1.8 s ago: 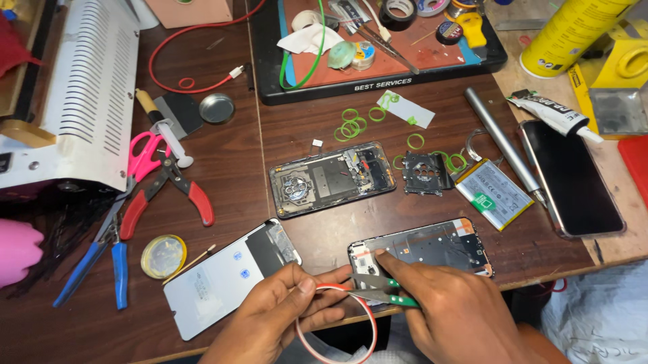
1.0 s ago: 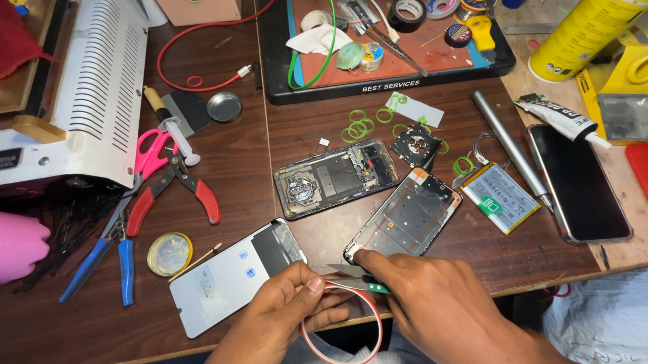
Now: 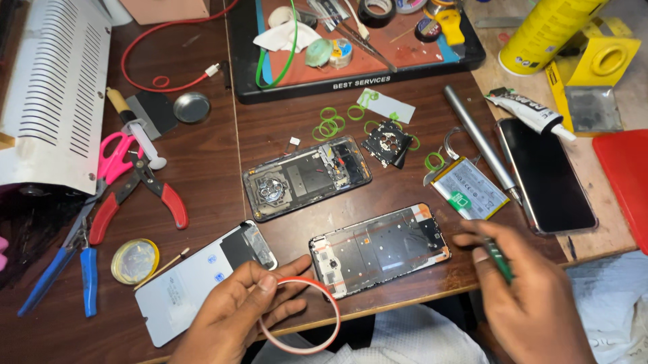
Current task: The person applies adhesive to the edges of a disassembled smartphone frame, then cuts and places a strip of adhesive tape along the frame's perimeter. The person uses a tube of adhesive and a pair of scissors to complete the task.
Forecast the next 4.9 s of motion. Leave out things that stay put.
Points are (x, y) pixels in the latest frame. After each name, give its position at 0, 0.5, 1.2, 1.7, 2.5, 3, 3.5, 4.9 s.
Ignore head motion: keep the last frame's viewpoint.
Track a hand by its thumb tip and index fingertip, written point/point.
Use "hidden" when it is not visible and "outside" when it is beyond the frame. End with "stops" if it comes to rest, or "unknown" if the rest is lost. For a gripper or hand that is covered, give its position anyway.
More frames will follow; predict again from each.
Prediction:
red adhesive tape roll: (300, 315) (331, 345) (336, 349) (311, 352) (307, 341) (309, 346) stops
green-handled thread snips: (496, 255) (422, 319) (413, 283) (458, 213) (430, 203) (440, 202) (431, 298) (397, 305)
left hand: (261, 277)/(275, 290) (288, 336)/(290, 333) (300, 340)/(292, 338) (301, 323)/(302, 313) (309, 304)/(315, 306) (312, 314)/(313, 299) (317, 302)/(322, 291) (318, 299)/(327, 282)
right hand: (481, 254)/(474, 226) (383, 353)/(375, 323) (383, 327)/(381, 342) (427, 232)/(431, 246) (432, 224)/(441, 204) (437, 219)/(445, 192) (445, 307)/(405, 246) (420, 319)/(376, 259)

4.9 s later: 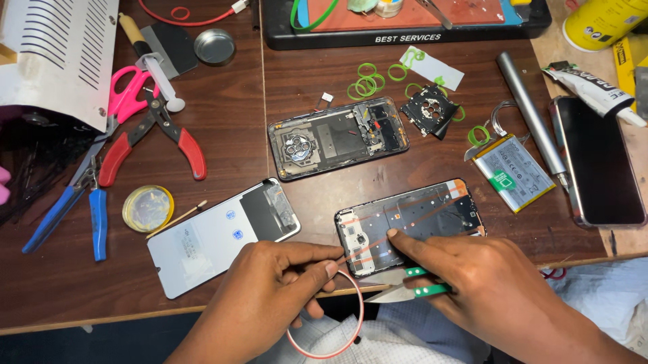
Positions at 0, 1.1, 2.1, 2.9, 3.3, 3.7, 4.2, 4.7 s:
red adhesive tape roll: (324, 314) (325, 312) (327, 307) (352, 323) (370, 314) (566, 134) (522, 122) (522, 122)
green-handled thread snips: (411, 284) (388, 292) (399, 294) (488, 317) (441, 331) outside (572, 213) (481, 244)
black phone midframe with orange and white ends: (410, 227) (410, 227) (410, 227) (410, 227) (410, 227) (412, 234) (399, 238) (399, 245)
left hand: (335, 270)/(342, 253) (336, 268)/(350, 253) (337, 265)/(338, 271) (343, 289)/(354, 291) (364, 281)/(371, 277) (399, 272)/(384, 194) (403, 276)/(389, 194) (393, 286)/(369, 203)
right hand: (433, 299)/(395, 235) (412, 309)/(376, 249) (417, 289)/(402, 320) (430, 317)/(445, 277) (428, 335)/(409, 297) (601, 115)/(606, 118) (549, 220)/(551, 201) (474, 251)/(479, 236)

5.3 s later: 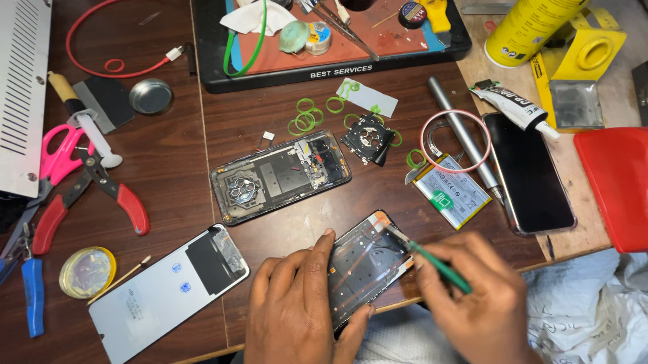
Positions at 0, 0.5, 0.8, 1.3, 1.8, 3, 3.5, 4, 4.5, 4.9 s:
green-handled thread snips: (433, 261) (414, 273) (392, 301) (339, 336) (491, 285) (489, 266) (428, 222) (431, 215) (426, 212) (426, 212)
black phone midframe with orange and white ends: (351, 275) (351, 275) (355, 274) (355, 273) (344, 273) (349, 261) (354, 262) (356, 262) (358, 258) (377, 278)
left hand: (363, 315)/(323, 235) (323, 346)/(267, 272) (330, 338)/(270, 269) (333, 335)/(275, 278) (327, 337)/(265, 280) (368, 302)/(318, 217) (367, 301)/(320, 218) (367, 303)/(320, 219) (370, 309)/(315, 221) (351, 304)/(318, 202)
right hand: (423, 262)/(426, 246) (406, 273)/(406, 257) (385, 297)/(387, 278) (341, 329)/(336, 314) (483, 289)/(490, 274) (391, 265)/(375, 228) (409, 257)/(390, 227) (428, 238)/(415, 218) (431, 228)/(402, 214) (432, 209)/(403, 204)

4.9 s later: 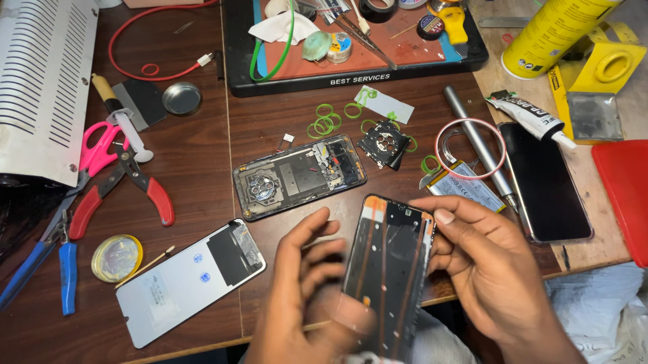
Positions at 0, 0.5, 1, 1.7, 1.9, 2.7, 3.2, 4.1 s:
black phone midframe with orange and white ends: (387, 278) (358, 285) (368, 290) (380, 295) (381, 296) (381, 298) (380, 299) (365, 297)
left hand: (361, 296)/(332, 201) (304, 247)/(380, 241) (316, 259)/(389, 257) (337, 271)/(390, 250) (338, 273)/(391, 251) (339, 272)/(393, 253) (338, 272)/(393, 255) (314, 254)/(392, 257)
right hand: (443, 214)/(415, 209) (412, 226)/(421, 209) (400, 233)/(438, 217) (411, 234)/(451, 226) (412, 234)/(455, 228) (410, 240)/(446, 233) (411, 241)/(455, 236) (428, 258)/(469, 251)

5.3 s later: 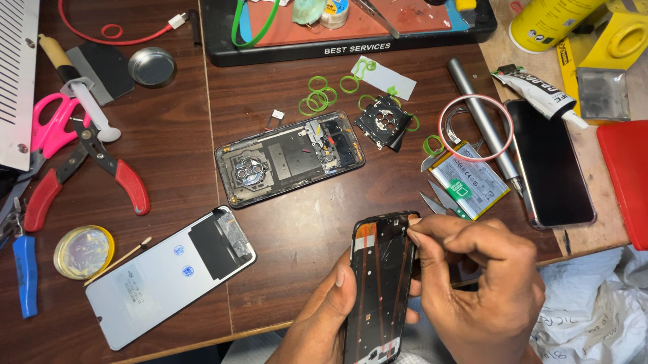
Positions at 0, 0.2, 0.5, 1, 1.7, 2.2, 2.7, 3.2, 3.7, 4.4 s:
right hand: (419, 231)/(467, 234) (417, 231)/(455, 240) (413, 230)/(457, 239) (415, 228)/(442, 232) (416, 229)/(443, 233) (413, 233)/(447, 238) (416, 233)/(441, 240) (416, 234)/(445, 238) (422, 237)/(448, 244) (424, 234)/(442, 245)

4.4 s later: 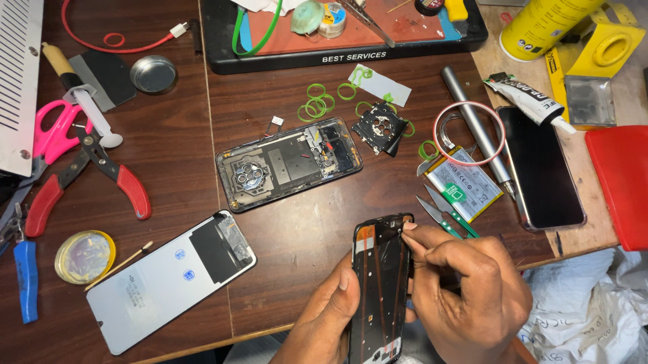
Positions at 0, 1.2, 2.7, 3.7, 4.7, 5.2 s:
black phone midframe with orange and white ends: (381, 292) (378, 292) (379, 293) (383, 296) (392, 300) (393, 300)
left hand: (339, 266)/(389, 244) (340, 269)/(385, 244) (340, 269)/(387, 243) (343, 272)/(394, 244) (364, 299)/(402, 250) (363, 293)/(406, 256)
right hand: (420, 236)/(438, 246) (413, 238)/(436, 246) (414, 240)/(437, 244) (424, 241)/(478, 233) (428, 249)/(489, 243) (425, 249)/(483, 249)

